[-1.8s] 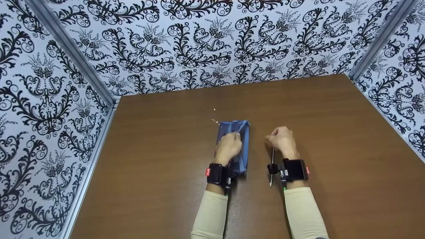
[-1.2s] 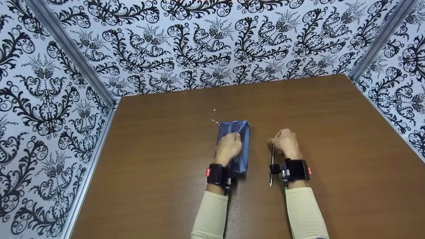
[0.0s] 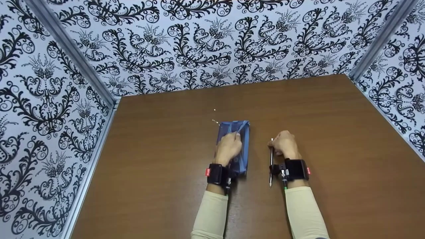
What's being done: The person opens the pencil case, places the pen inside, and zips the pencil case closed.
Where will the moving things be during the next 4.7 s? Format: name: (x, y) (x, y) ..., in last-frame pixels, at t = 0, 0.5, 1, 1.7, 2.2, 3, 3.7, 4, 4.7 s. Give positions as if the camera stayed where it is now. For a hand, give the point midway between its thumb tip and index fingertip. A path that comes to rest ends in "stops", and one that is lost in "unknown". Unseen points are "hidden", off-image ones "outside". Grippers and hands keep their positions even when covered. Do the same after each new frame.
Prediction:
dark pencil with white end: (271, 163) (271, 162) (272, 162) (275, 161) (274, 161) (269, 160) (267, 159) stops
right hand: (272, 148) (272, 147) (274, 147) (275, 145) (274, 144) (271, 141) (270, 141) (269, 140) (268, 138)

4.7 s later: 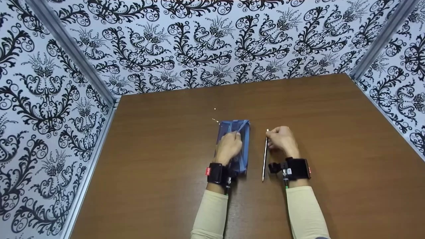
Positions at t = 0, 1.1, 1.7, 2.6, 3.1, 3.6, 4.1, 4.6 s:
dark pencil with white end: (265, 156) (263, 155) (262, 154) (260, 150) (257, 148) stops
right hand: (268, 137) (267, 136) (266, 136) (267, 132) (266, 130) stops

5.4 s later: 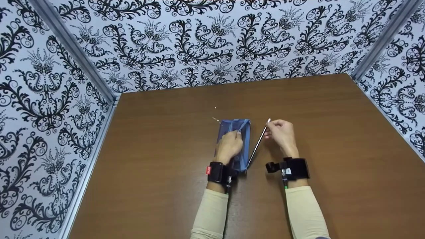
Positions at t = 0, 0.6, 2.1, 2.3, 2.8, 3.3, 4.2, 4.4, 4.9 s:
dark pencil with white end: (258, 144) (259, 143) (261, 139) (260, 139) (256, 140) (253, 139) (250, 138) stops
right hand: (268, 126) (269, 126) (271, 123) (270, 124) (267, 125) (263, 126) (258, 128) (257, 129) (254, 131)

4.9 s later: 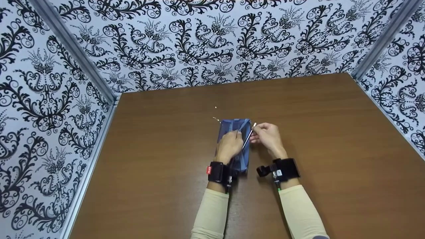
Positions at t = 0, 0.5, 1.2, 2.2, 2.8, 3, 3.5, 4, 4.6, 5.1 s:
blue mesh zip pencil case: (236, 145) (236, 145) (236, 146) (242, 147) (246, 148) (246, 148) (249, 150) (248, 152) (257, 140) (259, 136)
dark pencil with white end: (248, 139) (246, 139) (245, 138) (249, 134) (254, 135) (254, 135) hidden hidden (260, 137) (257, 137)
left hand: (242, 136) (242, 136) (242, 135) (249, 135) (254, 135) (254, 135) (256, 135) (248, 137) (236, 147) (238, 147)
right hand: (254, 130) (252, 132) (252, 132) (267, 131) (265, 127) (265, 126) (269, 126) (272, 124) (287, 120) (286, 121)

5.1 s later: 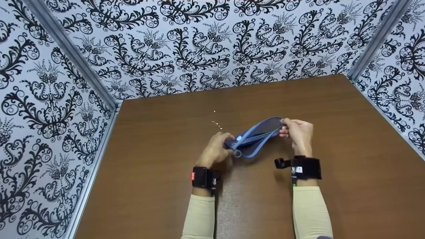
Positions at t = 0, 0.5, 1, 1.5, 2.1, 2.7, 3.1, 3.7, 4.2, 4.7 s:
dark pencil with white end: (254, 139) (255, 139) (258, 139) hidden hidden (270, 138) (269, 138) hidden hidden hidden
left hand: (236, 149) (236, 143) (232, 138) (232, 137) (233, 138) (234, 138) (234, 139) (234, 140) (229, 139) (228, 139)
right hand: (282, 123) (283, 123) (283, 122) (241, 140) (234, 137) (236, 136) (236, 136) (239, 136) (243, 134) (246, 134)

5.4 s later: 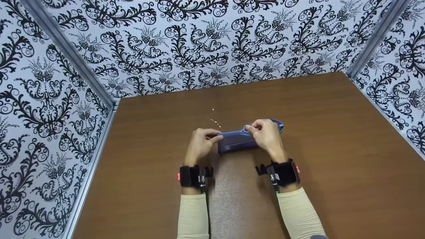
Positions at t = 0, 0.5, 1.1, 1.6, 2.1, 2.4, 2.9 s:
blue mesh zip pencil case: (249, 137) (246, 138) (243, 139) (242, 139) (240, 139) stops
left hand: (224, 137) (221, 137) (216, 136) (215, 136) (212, 135) (209, 134) (207, 131)
right hand: (250, 131) (255, 129) (265, 128) (269, 127) (274, 125) (277, 126) (269, 125)

